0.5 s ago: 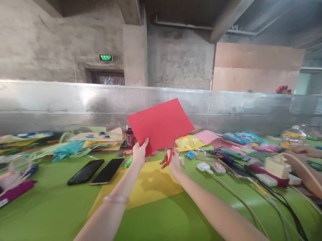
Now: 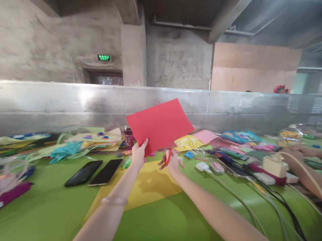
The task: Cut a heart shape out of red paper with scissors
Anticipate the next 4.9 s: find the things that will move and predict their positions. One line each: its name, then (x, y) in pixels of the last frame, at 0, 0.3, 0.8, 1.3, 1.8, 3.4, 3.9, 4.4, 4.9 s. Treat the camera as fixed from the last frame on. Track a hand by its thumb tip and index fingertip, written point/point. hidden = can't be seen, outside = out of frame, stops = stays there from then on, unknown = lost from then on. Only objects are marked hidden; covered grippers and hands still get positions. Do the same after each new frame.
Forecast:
red paper sheet: (159, 126) (161, 126) (161, 126) (161, 126) (161, 126) (166, 135) (162, 132) (162, 132) (160, 133)
red-handled scissors: (169, 155) (170, 155) (170, 155) (171, 154) (171, 155) (172, 155) (172, 153) (173, 152) (174, 151)

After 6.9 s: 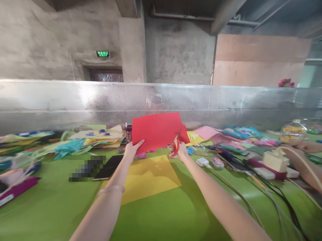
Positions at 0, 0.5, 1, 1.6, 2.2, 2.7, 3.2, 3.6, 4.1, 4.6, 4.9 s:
red paper sheet: (157, 132) (156, 132) (154, 132) (151, 134) (145, 135) (140, 136) (135, 136) (132, 138) (128, 142) (124, 146) (123, 148)
red-handled scissors: (177, 143) (177, 143) (178, 141) (176, 143) (173, 144) (173, 143) (171, 143) (171, 144) (171, 145) (170, 147) (170, 148)
left hand: (144, 140)/(142, 139) (145, 141)/(142, 139) (143, 141)/(141, 138) (137, 143)/(136, 140) (128, 145)/(127, 141) (122, 145)/(121, 141) (115, 145)/(116, 141) (112, 146)/(112, 142) (105, 148)/(106, 144) (101, 150)/(102, 146) (99, 152)/(100, 147)
right hand: (171, 141)/(169, 143) (171, 140)/(169, 142) (172, 140)/(170, 142) (170, 142)/(168, 143) (167, 143)/(165, 147) (166, 142)/(165, 147) (164, 143)/(164, 150) (164, 145)/(169, 153) (165, 149)/(173, 154) (166, 152)/(175, 156) (167, 155)/(173, 157)

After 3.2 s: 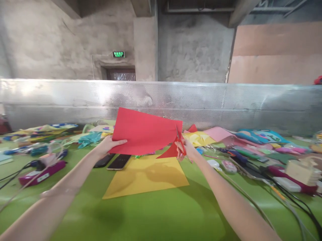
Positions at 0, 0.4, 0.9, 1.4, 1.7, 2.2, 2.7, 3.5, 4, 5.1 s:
red paper sheet: (145, 133) (143, 134) (139, 138) (136, 142) (135, 143) (131, 146) (133, 140) (158, 129) (155, 133) (152, 133)
red-handled scissors: (181, 143) (180, 144) (180, 145) (179, 146) (179, 147) (181, 148) (182, 144) (190, 135) (196, 147) (193, 148)
left hand: (128, 140)/(128, 136) (125, 141)/(125, 137) (120, 142)/(120, 138) (116, 144)/(117, 140) (114, 145)/(115, 140) (110, 145)/(112, 141) (102, 136)/(109, 135) (128, 155)/(147, 161) (153, 152)/(155, 149) (150, 147)/(150, 143)
right hand: (173, 142)/(173, 149) (173, 144)/(178, 152) (174, 148)/(182, 153) (175, 151)/(184, 155) (176, 154)/(182, 156) (178, 155)/(186, 156) (179, 150)/(186, 155) (180, 139)/(187, 145) (192, 151)/(198, 160) (185, 145)/(189, 154)

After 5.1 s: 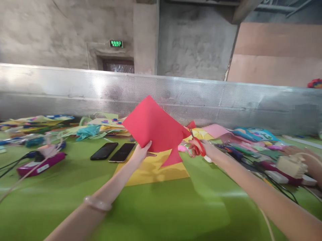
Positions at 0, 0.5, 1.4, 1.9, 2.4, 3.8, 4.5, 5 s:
red paper sheet: (155, 127) (155, 127) (158, 130) (160, 131) (160, 132) (164, 136) (164, 138) (165, 139)
red-handled scissors: (195, 143) (196, 146) (195, 145) (196, 147) (196, 147) (200, 150) (201, 150) hidden
left hand: (153, 141)/(152, 137) (153, 141)/(152, 138) (156, 143)/(155, 141) (158, 145)/(156, 143) (158, 145)/(156, 145) (159, 148)/(156, 152) (155, 143)/(159, 143) (156, 144)/(156, 141)
right hand: (188, 140)/(191, 149) (189, 148)/(195, 156) (191, 148)/(195, 153) (188, 148)/(195, 155) (188, 148)/(192, 155) (195, 152)/(199, 156) (198, 155)/(206, 158) unknown

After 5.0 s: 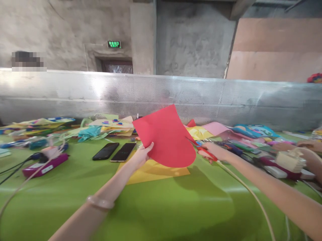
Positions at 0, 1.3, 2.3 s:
red paper sheet: (165, 137) (168, 142) (169, 144)

